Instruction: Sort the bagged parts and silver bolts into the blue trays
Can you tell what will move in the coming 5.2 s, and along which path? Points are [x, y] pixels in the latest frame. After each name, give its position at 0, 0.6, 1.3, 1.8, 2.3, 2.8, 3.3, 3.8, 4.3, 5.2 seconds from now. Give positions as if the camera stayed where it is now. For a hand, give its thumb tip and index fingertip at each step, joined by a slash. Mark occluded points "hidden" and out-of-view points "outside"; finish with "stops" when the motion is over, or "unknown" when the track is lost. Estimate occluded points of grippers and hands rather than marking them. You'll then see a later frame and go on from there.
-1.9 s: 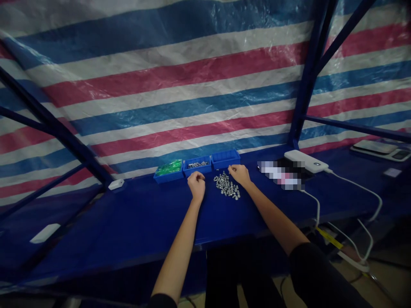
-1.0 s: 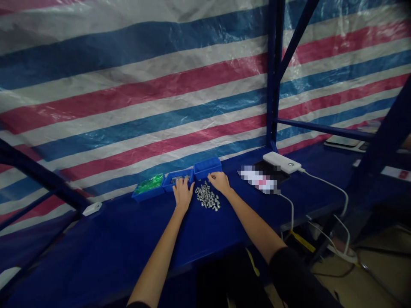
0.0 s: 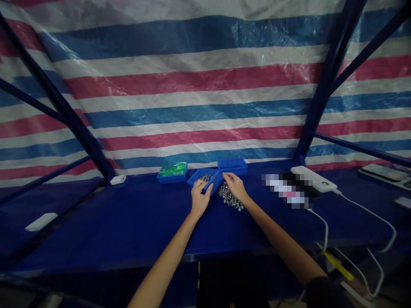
blue plastic tray: [205, 180] [216, 181] [211, 181] [209, 183] [208, 182] [232, 166] [237, 166] [238, 163] [238, 164] [207, 163]
bunch of silver bolts: [205, 179] [216, 179] hidden hidden [213, 206] [210, 201] [209, 202] [206, 199] stops
left hand: [212, 185]/[213, 186] [221, 190]/[222, 188] [215, 188]/[209, 177] [210, 188]/[206, 182] [205, 185]/[203, 182] [205, 184]/[207, 181] [212, 183]/[215, 187] [227, 181]/[228, 177] [225, 178]/[229, 176] [211, 170]/[215, 170]
right hand: [223, 174]/[221, 175] [222, 178]/[221, 177] [213, 195]/[210, 177] [210, 198]/[208, 181] [214, 196]/[209, 184] [242, 167]/[244, 160] [247, 164]/[249, 157] [255, 162]/[253, 158] [255, 162]/[253, 159] [236, 175]/[233, 166]

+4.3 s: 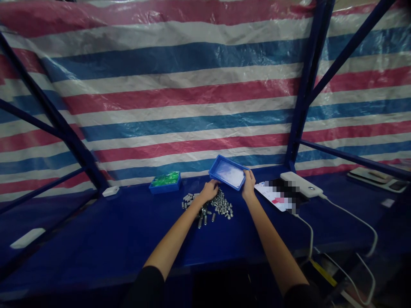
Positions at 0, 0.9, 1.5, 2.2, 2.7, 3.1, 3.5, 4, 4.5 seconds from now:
blue plastic tray: [228, 173] [198, 172] [198, 180] [196, 184] stops
blue plastic tray: [166, 184] [166, 184] [166, 184] [163, 186] [163, 187] [163, 187] [163, 187] [162, 192] [151, 217]
bunch of green bagged parts: [166, 179] [166, 179] [166, 179] [163, 180] [163, 181] [163, 181] [161, 181] [161, 188] [145, 210]
left hand: [217, 187]/[221, 184] [202, 179]/[206, 179] [201, 183]/[206, 182] [184, 181]/[182, 180] [194, 190]/[197, 184] [194, 191]/[197, 187] [179, 183]/[179, 180] [169, 197]/[167, 197] [151, 220]/[150, 225]
right hand: [244, 170]/[243, 167] [227, 183]/[225, 175] [230, 183]/[229, 178] [233, 179]/[232, 174] [226, 186]/[223, 180] [226, 186]/[223, 182] [229, 182]/[228, 175] [233, 181]/[231, 176] [178, 209]/[174, 215]

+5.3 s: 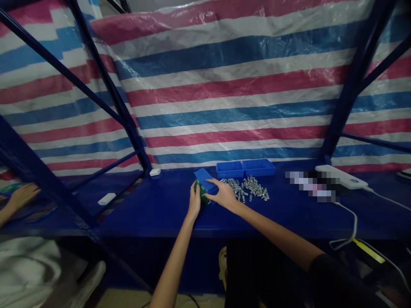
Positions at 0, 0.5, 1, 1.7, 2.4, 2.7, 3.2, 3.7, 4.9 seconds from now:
blue plastic tray: [205, 180] [204, 182] [214, 168] [200, 168] [203, 167] stops
small silver bolt: hidden hidden hidden hidden hidden hidden [252, 175] [250, 166] hidden
left hand: [198, 185]/[197, 180] [199, 190]/[197, 186] [207, 188]/[209, 177] [209, 173]/[213, 170] [223, 172]/[226, 166] [254, 177]/[256, 178] [249, 172]/[250, 172] [250, 165]/[250, 168] [253, 178]/[251, 177]
right hand: [206, 194]/[206, 179] [212, 199]/[205, 183] [221, 175]/[221, 161] [258, 169]/[253, 166] [256, 168]/[253, 168] [254, 176]/[251, 175] [255, 177]/[252, 176] [253, 168]/[251, 165] [256, 177]/[255, 174]

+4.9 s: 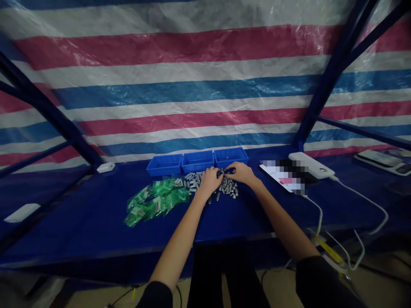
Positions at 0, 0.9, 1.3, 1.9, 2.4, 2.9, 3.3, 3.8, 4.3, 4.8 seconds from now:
small silver bolt: [223, 172] [223, 167] [224, 162] [220, 161] [226, 161] hidden hidden hidden hidden hidden
small silver bolt: hidden hidden hidden hidden hidden hidden [219, 172] [221, 160] hidden hidden
left hand: [222, 174]/[221, 172] [222, 169]/[223, 166] [222, 164]/[223, 163] [220, 161]/[222, 164] [221, 168]/[221, 168] [219, 175]/[223, 172] [219, 175]/[221, 174] [220, 162]/[220, 160] [222, 169]/[221, 165] [223, 176]/[223, 175]
right hand: [226, 173]/[225, 169] [224, 170]/[223, 169] [223, 163]/[222, 161] [222, 162]/[219, 161] [226, 160]/[225, 159] [225, 165]/[223, 163] [224, 166]/[222, 165] [221, 161]/[220, 163] [227, 158]/[227, 152] [228, 175]/[225, 172]

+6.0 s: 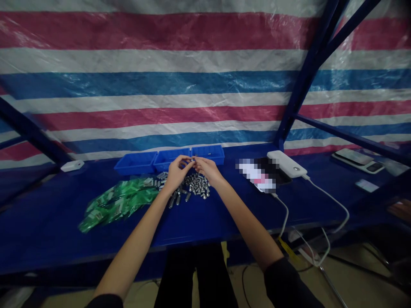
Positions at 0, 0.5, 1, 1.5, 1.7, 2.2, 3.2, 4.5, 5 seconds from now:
small silver bolt: hidden hidden hidden hidden hidden [196, 171] [195, 162] [197, 162] hidden
left hand: [194, 162]/[192, 159] [195, 164]/[193, 162] [192, 161]/[192, 161] [191, 167]/[192, 165] [195, 176]/[195, 174] [193, 172]/[195, 170] [195, 165]/[194, 162] [192, 170]/[192, 167] [193, 176]/[195, 172]
right hand: [194, 158]/[192, 158] [195, 158]/[192, 160] [192, 158]/[191, 161] [199, 161]/[198, 157] [197, 173]/[195, 169] [198, 173]/[197, 173] [194, 160]/[193, 163] [197, 165]/[196, 161] [199, 173]/[197, 172]

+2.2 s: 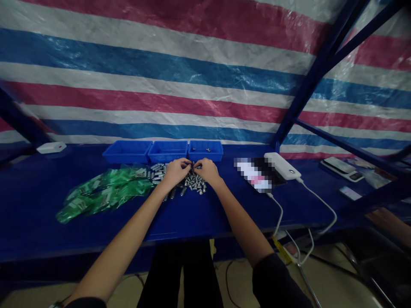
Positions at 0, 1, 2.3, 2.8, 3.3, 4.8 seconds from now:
small silver bolt: [193, 165] [194, 155] [195, 156] hidden hidden hidden
small silver bolt: hidden hidden hidden hidden [193, 166] [196, 154]
left hand: [189, 166]/[192, 164] [194, 158]/[193, 155] [190, 163]/[190, 161] [190, 170]/[192, 166] [190, 167]/[193, 163] [194, 156]/[195, 156]
right hand: [195, 168]/[193, 167] [193, 153]/[191, 157] [196, 159]/[194, 154] [196, 167]/[194, 167] [198, 172]/[196, 168] [195, 150]/[193, 157]

